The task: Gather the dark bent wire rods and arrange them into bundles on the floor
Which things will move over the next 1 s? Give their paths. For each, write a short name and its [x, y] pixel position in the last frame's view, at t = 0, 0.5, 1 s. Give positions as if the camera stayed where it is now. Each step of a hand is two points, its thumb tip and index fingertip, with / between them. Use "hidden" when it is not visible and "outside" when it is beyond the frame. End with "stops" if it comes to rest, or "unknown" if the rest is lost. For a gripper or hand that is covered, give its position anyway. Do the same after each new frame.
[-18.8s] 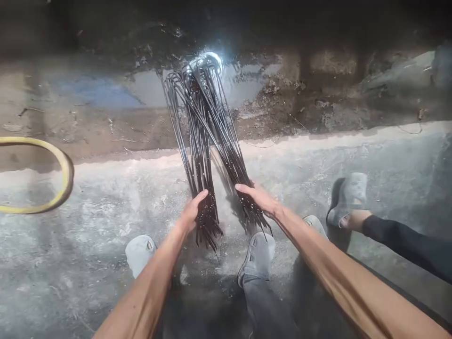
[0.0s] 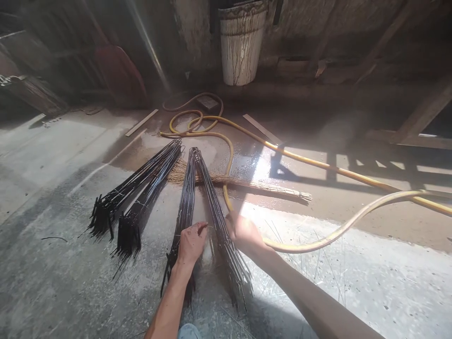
left hand: [204, 228]/[208, 224] [214, 224]/[214, 224] [218, 226]/[222, 225]

